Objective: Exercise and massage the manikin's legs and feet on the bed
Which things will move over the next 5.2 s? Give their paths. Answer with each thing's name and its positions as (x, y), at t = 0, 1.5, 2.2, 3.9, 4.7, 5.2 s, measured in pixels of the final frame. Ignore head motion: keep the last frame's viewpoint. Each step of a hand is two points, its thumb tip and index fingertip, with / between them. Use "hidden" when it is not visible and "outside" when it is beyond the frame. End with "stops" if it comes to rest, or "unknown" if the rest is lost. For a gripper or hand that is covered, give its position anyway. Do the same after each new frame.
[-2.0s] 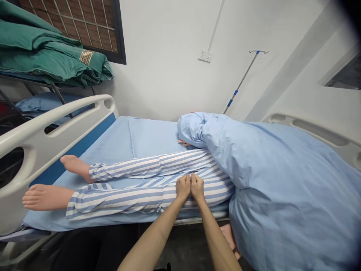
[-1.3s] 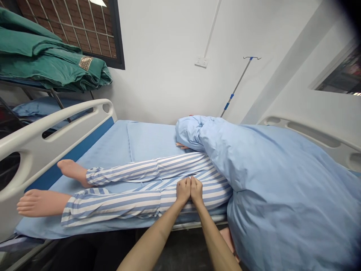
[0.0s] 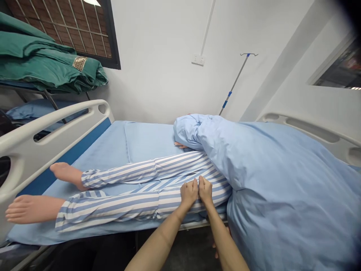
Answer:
manikin's left leg in striped pajamas: (140, 205) (140, 205) (140, 205) (129, 185) (118, 181) (124, 201)
left hand: (195, 180)/(197, 188) (170, 180)/(172, 190) (89, 200)/(91, 200) (53, 112)/outside (51, 158)/(21, 146) unknown
right hand: (202, 176)/(201, 185) (211, 175)/(209, 182) (160, 188)/(163, 192) (60, 122)/(75, 106) (58, 162)/(69, 149) (72, 206)/(79, 188)

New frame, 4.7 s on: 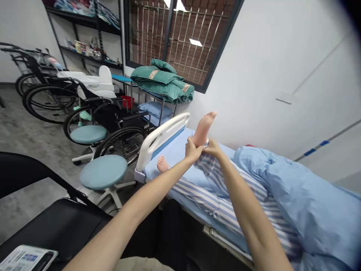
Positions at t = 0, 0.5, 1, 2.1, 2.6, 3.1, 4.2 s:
manikin's left leg in striped pajamas: (219, 173) (198, 186) (202, 193) (216, 173) (206, 194) (200, 189) (232, 169)
right hand: (199, 150)/(201, 145) (177, 171)/(180, 163) (185, 173)/(185, 163) (201, 153)/(204, 143) (177, 172)/(180, 164) (185, 169)/(188, 159) (223, 144)/(227, 134)

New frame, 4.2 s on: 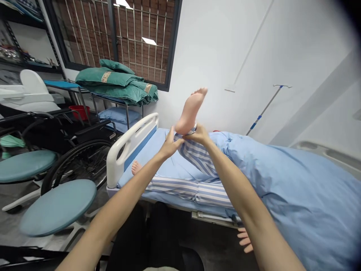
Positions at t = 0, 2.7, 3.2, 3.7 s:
manikin's left leg in striped pajamas: (199, 154) (254, 152) (199, 157) (179, 188)
right hand: (186, 135)/(188, 126) (260, 106)/(246, 106) (174, 139)/(177, 129) (146, 186)/(150, 175)

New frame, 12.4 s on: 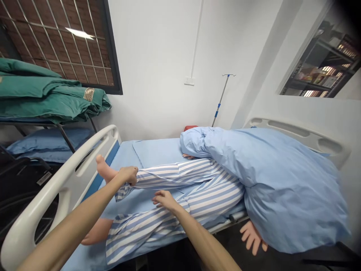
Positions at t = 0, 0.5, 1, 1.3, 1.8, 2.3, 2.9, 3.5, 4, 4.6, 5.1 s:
manikin's right leg in striped pajamas: (165, 175) (166, 170) (181, 154) (185, 154) (183, 155) (171, 169) (169, 174) (187, 156) (187, 155) (176, 167) (169, 179)
left hand: (131, 185)/(135, 177) (133, 181)/(136, 173) (161, 177)/(160, 164) (170, 178)/(166, 169) (164, 178)/(162, 168) (136, 183)/(142, 171) (133, 190)/(140, 177) (169, 182)/(167, 172) (167, 181)/(166, 171) (142, 189)/(146, 174) (133, 200)/(140, 185)
right hand: (156, 201)/(155, 197) (175, 176)/(175, 173) (194, 154)/(194, 152) (197, 151)/(196, 149) (195, 152)/(196, 150) (182, 171)/(182, 169) unknown

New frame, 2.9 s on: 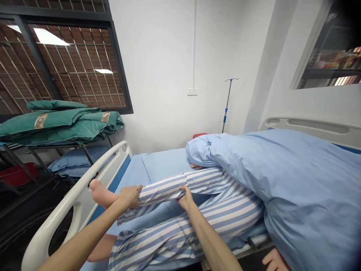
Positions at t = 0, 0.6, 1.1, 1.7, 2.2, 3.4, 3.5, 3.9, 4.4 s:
manikin's right leg in striped pajamas: (170, 187) (188, 167) (188, 166) (176, 180) (170, 192) (193, 171) (192, 170) (189, 170) (176, 185)
left hand: (134, 204)/(142, 191) (170, 196)/(169, 185) (169, 195)/(168, 184) (141, 203)/(147, 187) (132, 215)/(141, 199) (175, 203)/(172, 188) (175, 201)/(173, 187) (167, 199)/(167, 185) (136, 212)/(144, 195)

